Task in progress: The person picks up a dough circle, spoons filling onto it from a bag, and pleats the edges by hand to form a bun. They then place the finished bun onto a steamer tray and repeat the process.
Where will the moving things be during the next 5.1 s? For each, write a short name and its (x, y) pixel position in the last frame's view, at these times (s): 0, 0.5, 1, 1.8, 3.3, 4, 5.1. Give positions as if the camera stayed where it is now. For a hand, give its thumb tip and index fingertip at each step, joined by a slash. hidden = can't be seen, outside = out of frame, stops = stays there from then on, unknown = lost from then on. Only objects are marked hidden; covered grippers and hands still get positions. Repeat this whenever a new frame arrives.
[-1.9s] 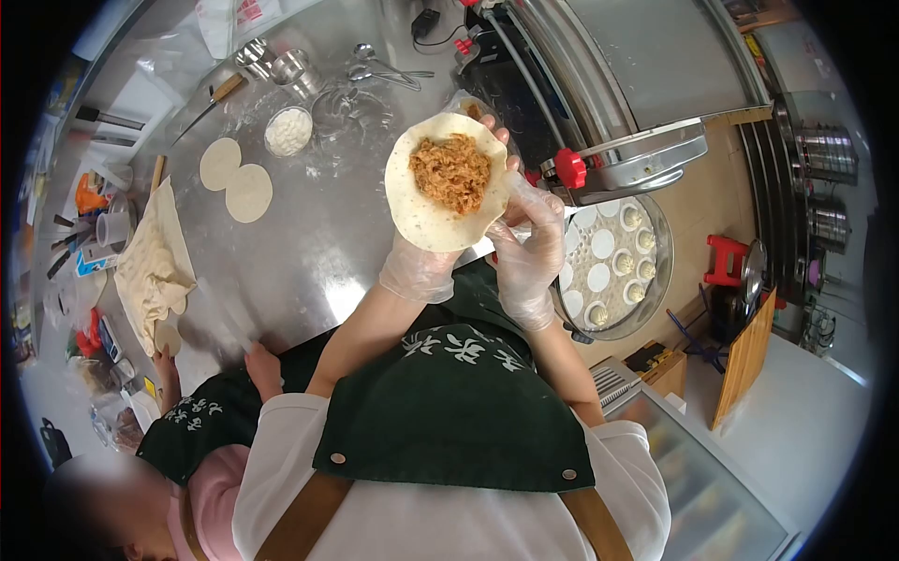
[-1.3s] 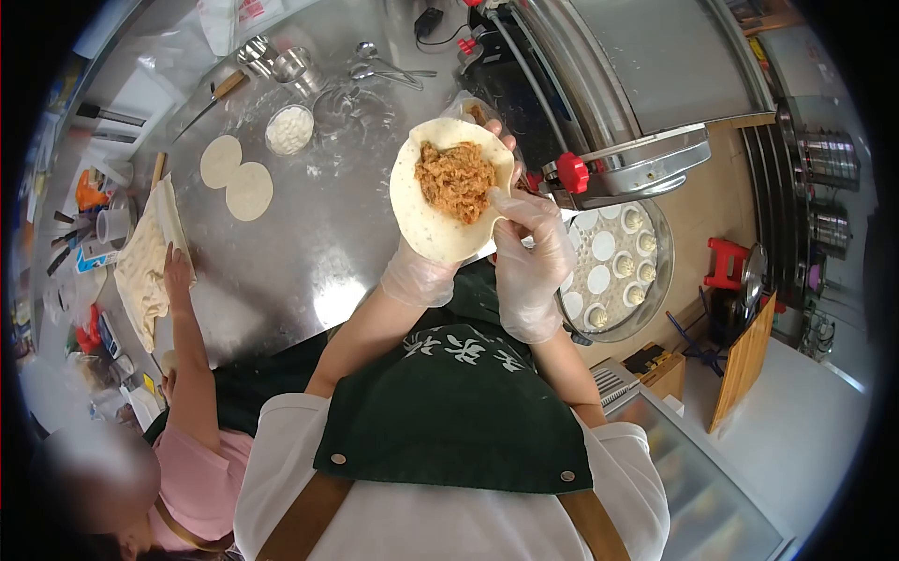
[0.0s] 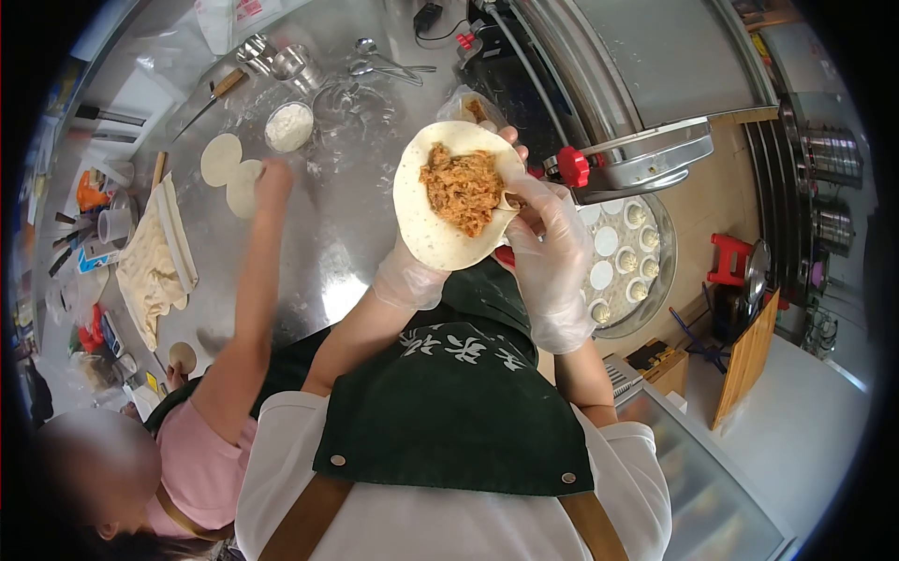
filled dough bun: (459, 194) (466, 201) (462, 197) (467, 197) (456, 207) (441, 191) (468, 182)
left hand: (453, 172)/(481, 126) (396, 144)/(487, 151) (482, 205)/(483, 170) (485, 203)/(484, 172) (475, 187)/(490, 166) (438, 173)/(455, 145) (458, 184)/(466, 149)
right hand: (511, 219)/(509, 181) (507, 219)/(521, 204) (512, 216)/(502, 184) (500, 221)/(508, 195) (500, 220)/(486, 196) (478, 214)/(481, 194) (486, 213)/(493, 188)

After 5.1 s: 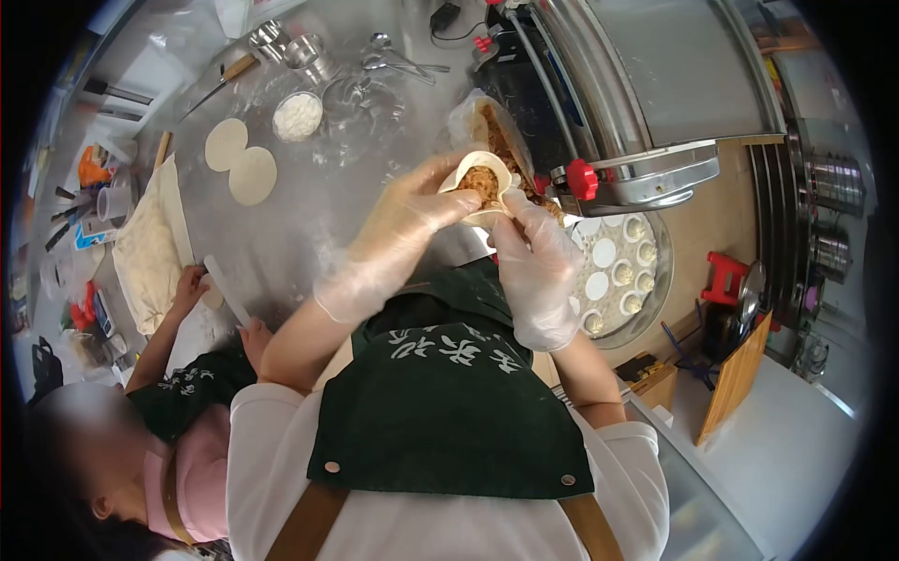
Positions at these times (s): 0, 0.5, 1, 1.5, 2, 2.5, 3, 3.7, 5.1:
filled dough bun: (479, 188) (471, 198) (474, 206) (474, 198) (483, 207) (492, 218) (488, 220) (519, 255) (512, 235)
left hand: (470, 190)/(479, 155) (482, 202)/(492, 167) (474, 203)/(494, 179) (478, 198)/(490, 160) (482, 216)/(503, 175) (493, 223)/(506, 174) (449, 175)/(514, 182) (502, 163)/(566, 223) (506, 152)/(563, 210)
right hand: (494, 220)/(504, 196) (484, 225)/(494, 192) (487, 228)/(488, 199) (491, 218)/(503, 190) (494, 227)/(503, 196) (489, 227)/(503, 207) (502, 233)/(520, 209) (528, 284)/(521, 247) (530, 254)/(527, 213)

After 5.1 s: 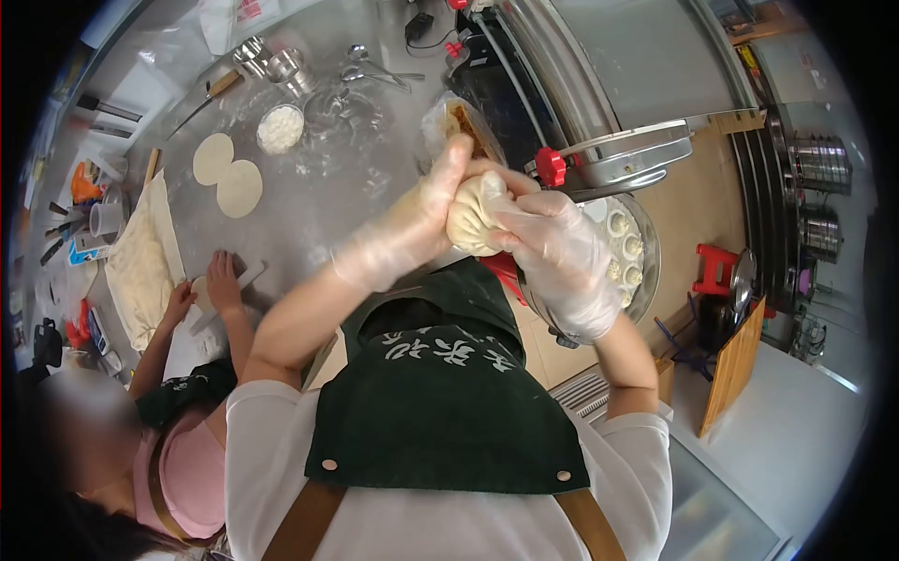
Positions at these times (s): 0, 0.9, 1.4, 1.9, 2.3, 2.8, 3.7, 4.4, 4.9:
filled dough bun: (478, 216) (504, 212) (526, 218) (491, 268) (394, 308) (382, 255) (378, 246) stops
left hand: (463, 135)/(528, 191) (445, 160)/(524, 169) (461, 179)/(539, 173) (407, 215)/(506, 205) (321, 273)/(407, 238) (331, 266)/(337, 232) (361, 260)/(360, 222) (354, 270)/(357, 227) (361, 253)/(364, 218)
right hand: (498, 235)/(490, 193) (648, 198)/(670, 167) (649, 213)/(645, 174) (545, 288)/(541, 260) (397, 340)/(418, 261) (381, 275)/(393, 217) (395, 238)/(401, 217) (398, 242)/(400, 211) (395, 246)/(397, 214)

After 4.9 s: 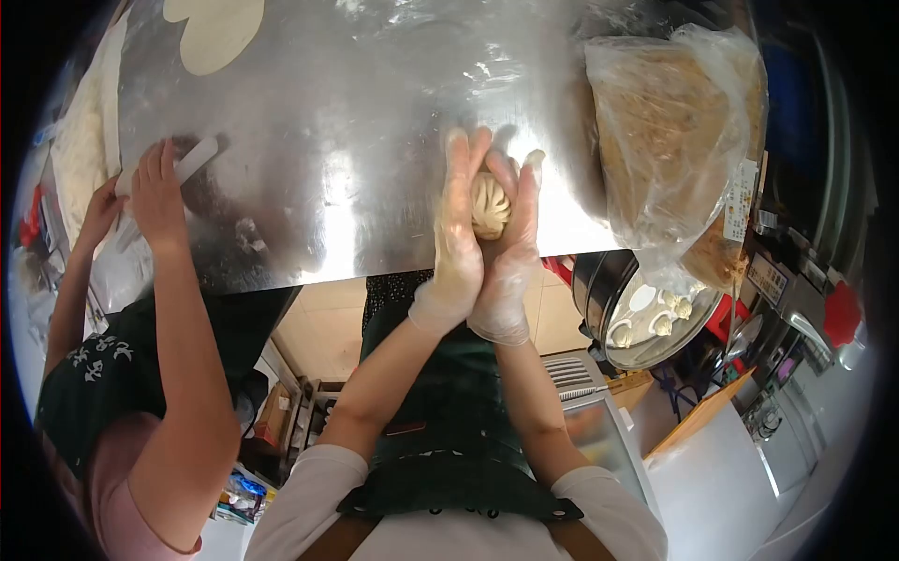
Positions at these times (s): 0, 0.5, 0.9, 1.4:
filled dough bun: (487, 206) (498, 209) (505, 218) (541, 250)
left hand: (452, 235)/(458, 132) (444, 249)/(442, 148) (477, 252)/(474, 151) (460, 269)/(493, 194)
right hand: (536, 245)/(532, 155) (553, 248)/(537, 161) (555, 245)/(544, 165) (590, 303)/(575, 222)

